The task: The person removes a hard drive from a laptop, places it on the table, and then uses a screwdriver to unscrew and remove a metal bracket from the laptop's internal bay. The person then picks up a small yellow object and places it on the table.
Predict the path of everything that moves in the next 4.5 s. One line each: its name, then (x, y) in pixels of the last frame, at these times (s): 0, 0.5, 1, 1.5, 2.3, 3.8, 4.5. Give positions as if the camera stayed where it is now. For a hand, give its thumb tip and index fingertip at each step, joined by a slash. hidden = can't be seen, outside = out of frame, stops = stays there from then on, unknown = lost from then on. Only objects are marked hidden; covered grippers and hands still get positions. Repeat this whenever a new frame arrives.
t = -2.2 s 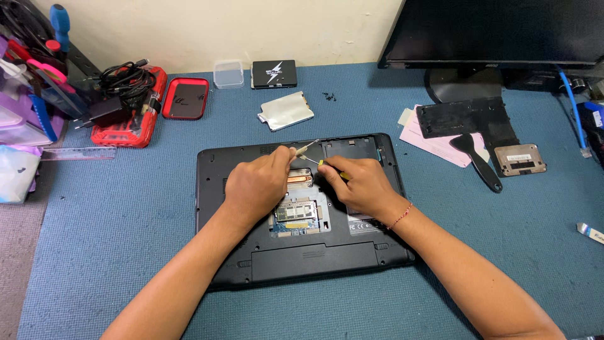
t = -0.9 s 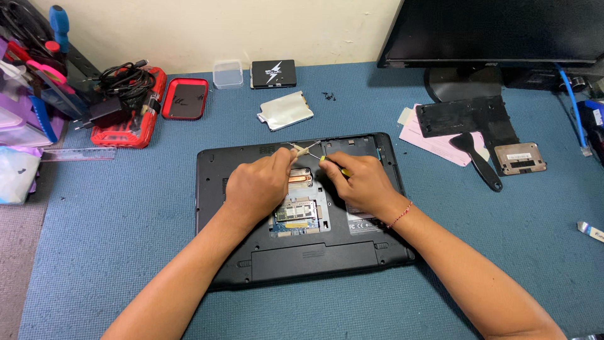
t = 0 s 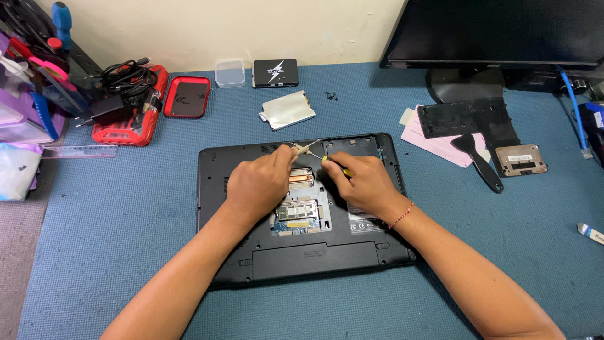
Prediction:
right hand: (325, 161)/(329, 169) (325, 162)/(328, 168) (326, 161)/(329, 169) (326, 160)/(327, 169) (327, 158)/(330, 182) (332, 156)/(341, 184) (327, 158)/(338, 185)

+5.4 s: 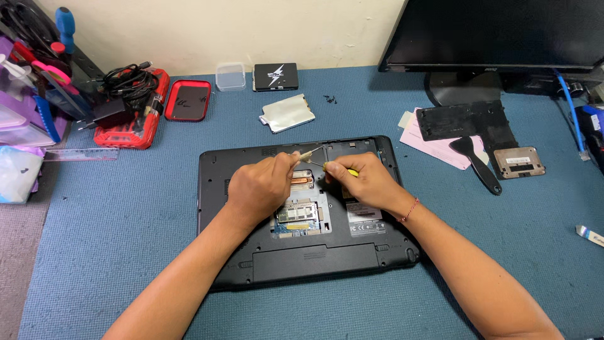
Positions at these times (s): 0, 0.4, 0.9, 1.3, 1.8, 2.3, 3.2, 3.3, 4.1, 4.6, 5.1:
right hand: (328, 164)/(328, 185) (328, 163)/(327, 183) (328, 159)/(329, 181) (328, 163)/(329, 184) (327, 164)/(325, 183) (327, 164)/(325, 183) (328, 159)/(324, 173) (324, 161)/(322, 171) stops

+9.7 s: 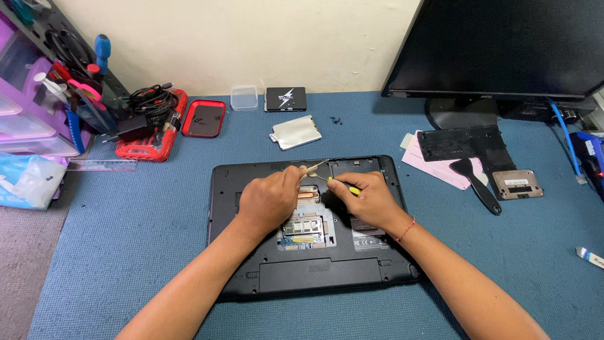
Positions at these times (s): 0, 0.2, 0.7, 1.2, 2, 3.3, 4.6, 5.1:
yellow and black screwdriver: (346, 186) (347, 186) (348, 185) (342, 181) (334, 185) (331, 189) stops

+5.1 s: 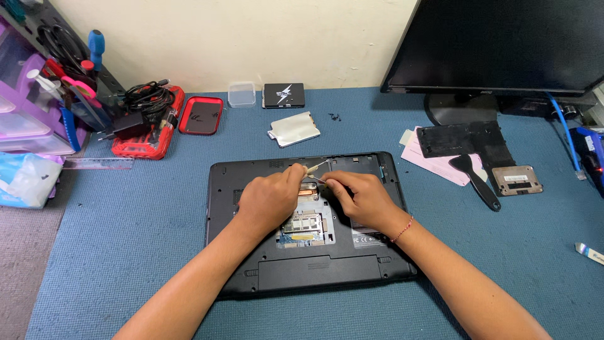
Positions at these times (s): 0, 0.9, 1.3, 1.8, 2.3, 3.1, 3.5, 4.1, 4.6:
yellow and black screwdriver: (327, 185) (328, 182) (329, 180) (332, 177) (390, 151) (510, 149) (499, 154) (341, 118) (340, 124)
red and black screwdriver: (308, 170) (308, 171) (309, 171) (298, 165) (300, 143) (438, 223) (447, 222) stops
left hand: (293, 175)/(294, 182) (294, 176)/(295, 182) (294, 177)/(296, 182) (293, 171)/(291, 171) (307, 150)/(308, 127) (448, 207)/(443, 188) (340, 157)/(340, 159) (264, 148)/(252, 171) (270, 151)/(257, 172)
right hand: (330, 180)/(319, 180) (330, 179)/(320, 177) (332, 177)/(322, 176) (332, 176)/(324, 173) (384, 153)/(389, 143) (518, 150)/(489, 152) (497, 155)/(486, 148) (328, 128)/(334, 122) (328, 133)/(333, 127)

